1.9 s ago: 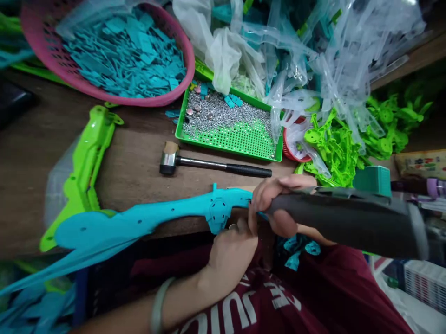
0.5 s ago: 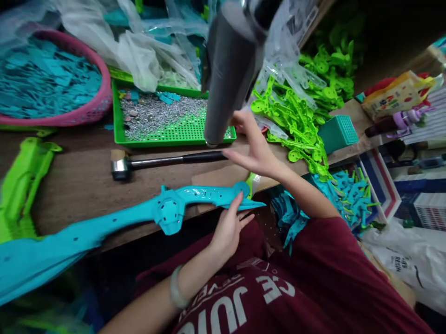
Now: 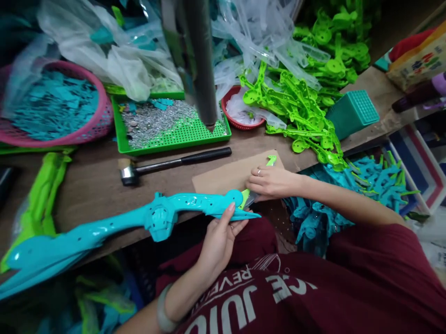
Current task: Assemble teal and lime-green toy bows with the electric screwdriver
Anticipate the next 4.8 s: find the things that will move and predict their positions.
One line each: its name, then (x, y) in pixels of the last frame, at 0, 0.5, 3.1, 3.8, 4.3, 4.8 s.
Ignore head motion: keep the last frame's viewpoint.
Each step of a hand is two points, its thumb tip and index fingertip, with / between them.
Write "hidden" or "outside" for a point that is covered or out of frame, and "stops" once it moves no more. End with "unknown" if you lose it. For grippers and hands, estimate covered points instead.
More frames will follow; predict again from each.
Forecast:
teal and lime-green toy bow: (160, 217) (154, 215) (177, 213) (175, 214) (170, 211) (171, 211)
gray electric screwdriver: (194, 51) outside (189, 68) (201, 23) (221, 98) (243, 180)
left hand: (237, 203)/(239, 204) (238, 203)/(246, 203) (255, 188)/(263, 200) (246, 186)/(261, 196) (248, 187)/(259, 198) (248, 187)/(255, 201)
right hand: (251, 197)/(249, 187) (218, 68)/(215, 42) (157, 131)/(162, 124) (169, 54)/(178, 47) unknown

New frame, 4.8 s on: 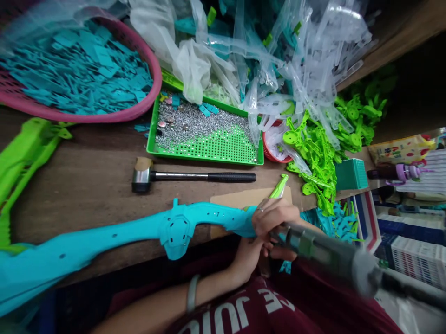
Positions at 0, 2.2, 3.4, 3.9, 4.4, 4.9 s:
teal and lime-green toy bow: (176, 230) (179, 221) (179, 227) (200, 226) (202, 225) (187, 227)
gray electric screwdriver: (328, 254) hidden (287, 103) (348, 126) (358, 164) (379, 240)
left hand: (271, 226)/(268, 239) (282, 233)/(278, 240) (192, 250)/(207, 207) (199, 241)/(214, 215) (196, 240)/(214, 216) (221, 228)/(223, 200)

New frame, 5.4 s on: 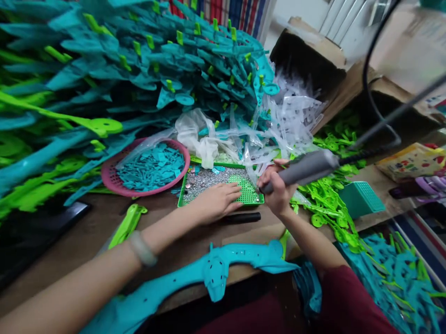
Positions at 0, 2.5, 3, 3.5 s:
teal and lime-green toy bow: (215, 271) (234, 256) (282, 286) outside
gray electric screwdriver: (303, 170) (308, 160) stops
left hand: (239, 205)/(239, 197) (263, 264)/(265, 258) unknown
right hand: (270, 173)/(275, 164) (282, 236)/(276, 225) (307, 274)/(300, 272) (349, 293)/(331, 279)

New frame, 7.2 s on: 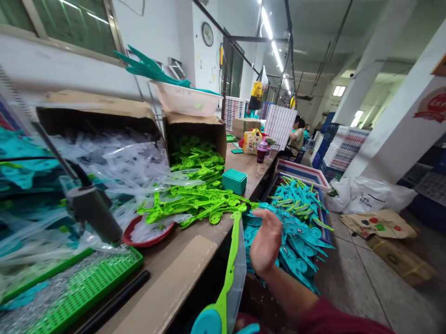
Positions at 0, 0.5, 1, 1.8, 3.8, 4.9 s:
gray electric screwdriver: (94, 213) (94, 213) (94, 213) (45, 232) hidden hidden

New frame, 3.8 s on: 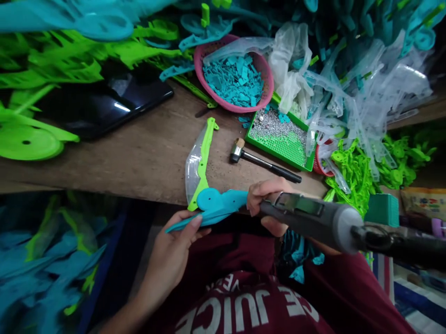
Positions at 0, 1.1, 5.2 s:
teal and lime-green toy bow: (240, 199) (257, 208) (281, 203)
gray electric screwdriver: (310, 216) (345, 174) (352, 124)
left hand: (202, 214)/(198, 218) (211, 224)/(218, 232) (199, 218)/(205, 221)
right hand: (263, 222)/(257, 195) (193, 193)/(179, 173) (333, 115)/(331, 116)

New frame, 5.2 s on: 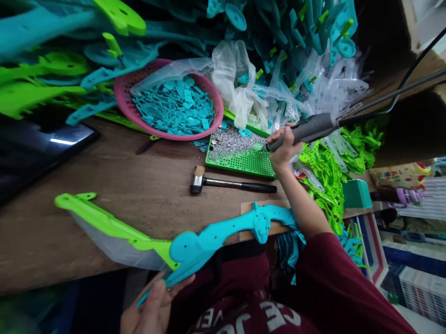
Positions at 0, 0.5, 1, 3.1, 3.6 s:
teal and lime-green toy bow: (259, 222) (209, 238) (249, 221) (242, 240) (243, 238)
gray electric screwdriver: (307, 130) hidden (219, 278) outside outside
left hand: (161, 278)/(175, 272) (168, 275)/(185, 264) (173, 280)/(182, 276) (165, 280)/(175, 299) (166, 284)/(188, 267)
right hand: (287, 126)/(286, 126) (215, 328)/(215, 264) (144, 331)/(151, 281) outside/(185, 327) outside

